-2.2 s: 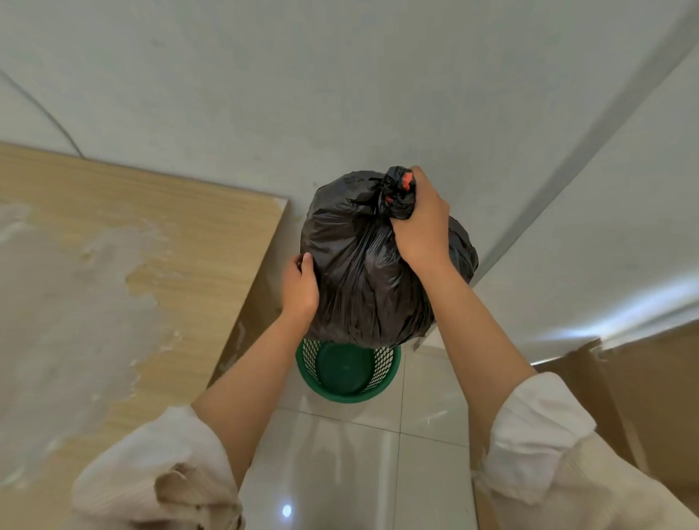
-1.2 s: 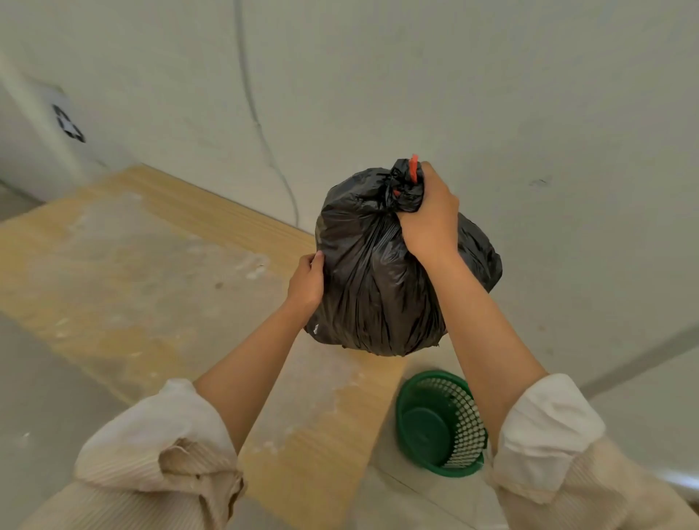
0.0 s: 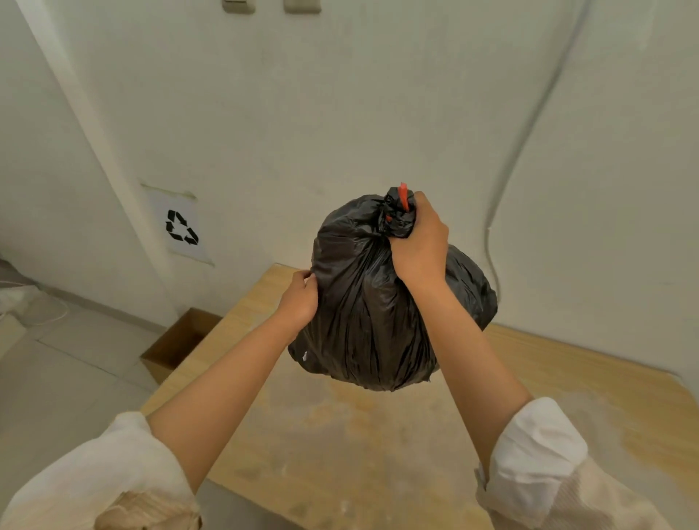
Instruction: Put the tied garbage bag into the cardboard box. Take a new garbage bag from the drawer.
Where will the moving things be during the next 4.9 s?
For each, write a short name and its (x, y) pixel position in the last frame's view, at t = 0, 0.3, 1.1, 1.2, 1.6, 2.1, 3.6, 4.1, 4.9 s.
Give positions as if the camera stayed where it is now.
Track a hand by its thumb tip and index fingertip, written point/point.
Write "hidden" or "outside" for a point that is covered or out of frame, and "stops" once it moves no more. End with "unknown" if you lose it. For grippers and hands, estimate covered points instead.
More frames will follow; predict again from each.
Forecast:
tied full black garbage bag: (377, 295) (252, 276) (128, 226) (129, 228) (151, 262) (177, 324) (183, 348) stops
left hand: (313, 270)/(312, 270) (214, 239)/(220, 239) (113, 204)/(124, 205) (116, 208)/(126, 208) (142, 247)/(149, 247) (167, 304)/(177, 307) (104, 333)/(121, 337) (128, 405)/(153, 407) (390, 494)/(410, 486)
right hand: (398, 222)/(396, 210) (269, 211)/(269, 205) (125, 182)/(118, 176) (124, 186)/(117, 180) (146, 236)/(151, 229) (178, 314)/(177, 308) (142, 340)/(152, 337) (174, 441)/(179, 425) outside/(460, 519)

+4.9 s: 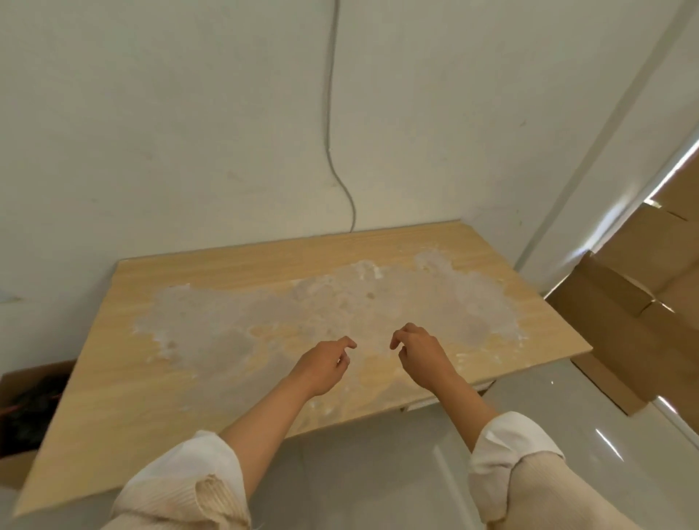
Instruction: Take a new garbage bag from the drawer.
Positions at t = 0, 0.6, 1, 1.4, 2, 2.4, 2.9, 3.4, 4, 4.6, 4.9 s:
white desk drawer: hidden hidden hidden hidden (537, 424) (537, 424) (500, 379) (539, 426) (548, 447) (540, 440) (534, 435)
left hand: (346, 355)/(356, 344) (461, 372)/(458, 357) (473, 380)/(451, 357) (464, 375)/(448, 359) (465, 376)/(449, 363) (459, 375)/(444, 365) (463, 387)/(450, 375) (495, 419)/(489, 402) (511, 440)/(506, 432) (509, 438)/(498, 426) (507, 437)/(496, 426)
right hand: (406, 345)/(393, 343) (508, 351)/(494, 341) (508, 357)/(495, 337) (509, 355)/(497, 343) (514, 357)/(506, 356) (516, 380)/(516, 368) (490, 353)/(484, 355) (522, 413)/(520, 424) (538, 437)/(532, 448) (535, 394)/(527, 385) (513, 388)/(512, 364)

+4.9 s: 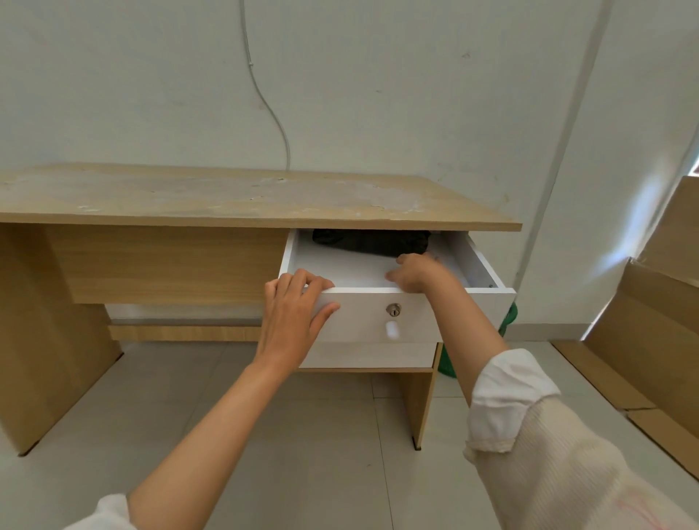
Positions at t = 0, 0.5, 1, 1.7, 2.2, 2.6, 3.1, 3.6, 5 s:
white desk drawer: (393, 317) (393, 317) (393, 317) (393, 317) (394, 317) (393, 304) (382, 256) (376, 250) hidden
new black garbage bag: (371, 242) (363, 241) (357, 245) (366, 235) (288, 207) (281, 207) (279, 205) (280, 205) (272, 179)
left hand: (336, 300)/(326, 286) (336, 301)/(326, 287) (336, 292)/(331, 280) (373, 254)/(380, 205) (317, 225)/(335, 186) (347, 220)/(332, 187) (343, 216)/(330, 191) (343, 218)/(329, 191) (334, 185)/(319, 178)
right hand: (390, 271)/(403, 255) (397, 278)/(406, 255) (388, 264)/(390, 264) (396, 239)/(398, 224) (385, 342)/(378, 330) (387, 328)/(378, 313) (385, 282)/(369, 263) (362, 293)/(364, 253) (393, 229)/(388, 209)

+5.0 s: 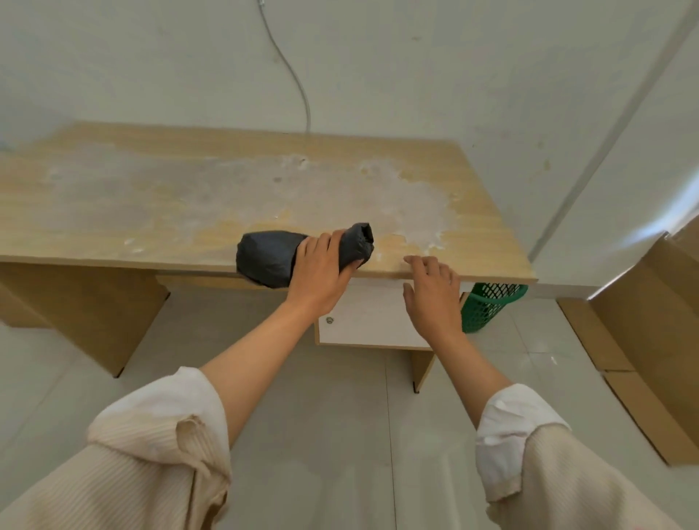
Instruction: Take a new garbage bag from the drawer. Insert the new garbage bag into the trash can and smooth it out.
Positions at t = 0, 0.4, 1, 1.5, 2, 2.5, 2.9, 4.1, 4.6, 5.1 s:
new black garbage bag: (299, 255) (358, 180) (546, 116) (529, 82) (506, 89) (516, 82) (550, 78) (566, 77) (561, 98) (570, 92)
left hand: (358, 254)/(343, 234) (391, 122)/(368, 141) outside/(495, 49) outside/(466, 39) (516, 48)/(474, 61) (498, 47)/(443, 64) (554, 74)/(535, 75) (541, 67)/(539, 70) (562, 36)/(548, 62) (574, 34)/(576, 52)
right hand: (411, 284)/(409, 260) (448, 238)/(448, 213) (602, 112)/(576, 114) (552, 44)/(537, 89) (525, 80)/(536, 82) (530, 69)/(542, 63) (541, 61)/(543, 61) (587, 79)/(583, 81) (575, 78)/(565, 91) (571, 95)/(566, 106)

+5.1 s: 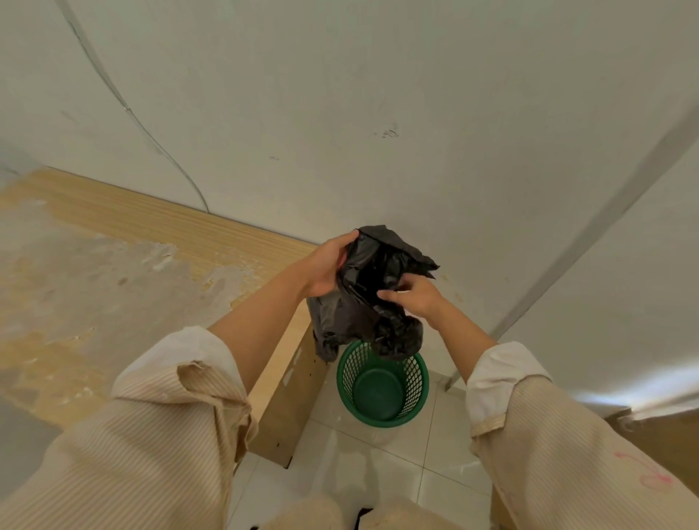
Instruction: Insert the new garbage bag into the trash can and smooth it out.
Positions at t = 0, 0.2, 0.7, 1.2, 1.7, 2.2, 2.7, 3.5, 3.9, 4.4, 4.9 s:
new black garbage bag: (366, 293) (372, 313) (386, 286) (362, 337) (378, 321) (394, 315) (388, 338) (376, 327) (384, 322) (382, 361) (386, 384)
left hand: (363, 236)/(382, 248) (336, 272)/(346, 264) (320, 259)/(321, 265) (374, 262)/(382, 264) (315, 273)/(297, 286) (326, 258)/(339, 281) (286, 277)/(288, 278) (400, 291)/(404, 270) (367, 364)/(339, 331) (390, 385)/(374, 367) (375, 399)/(379, 397)
right hand: (377, 293)/(393, 290) (426, 286)/(420, 292) (447, 263)/(455, 266) (405, 303)/(426, 254) (471, 256)/(459, 248) (482, 287)/(483, 271) (504, 277)/(498, 262) (405, 289)/(406, 285) (422, 309)/(425, 311) (408, 339)/(416, 338) (389, 370)/(392, 364)

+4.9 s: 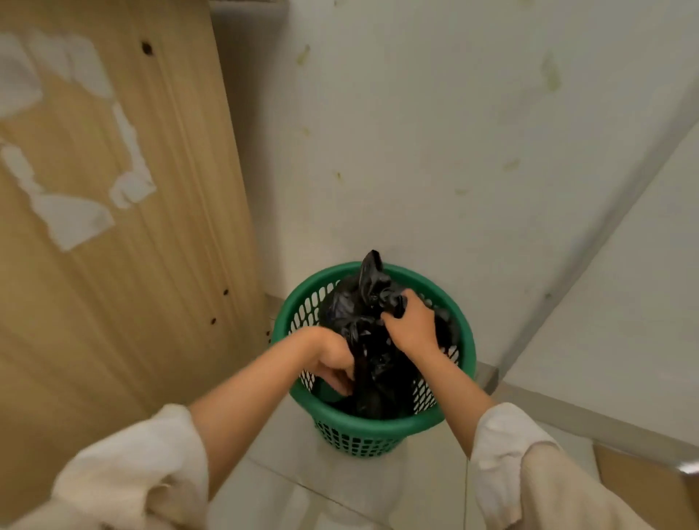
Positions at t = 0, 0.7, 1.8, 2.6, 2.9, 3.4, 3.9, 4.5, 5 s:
new black garbage bag: (377, 344) (371, 355) (381, 312) (380, 346) (372, 347) (370, 347) (372, 359) (369, 363) (376, 368)
left hand: (352, 376)/(363, 377) (394, 314)/(364, 287) (324, 325)/(313, 327) (296, 433)/(317, 420) (287, 351)/(288, 320) (315, 326)/(289, 298) (304, 339)/(293, 296) (303, 302)/(290, 276) (323, 311)/(303, 281)
right hand: (383, 312)/(389, 302) (389, 309)/(377, 298) (506, 327)/(499, 318) (490, 370)/(493, 364) (486, 337)/(502, 322) (413, 329)/(425, 308) (443, 320)/(456, 300) (437, 316)/(447, 291) (400, 306)/(409, 279)

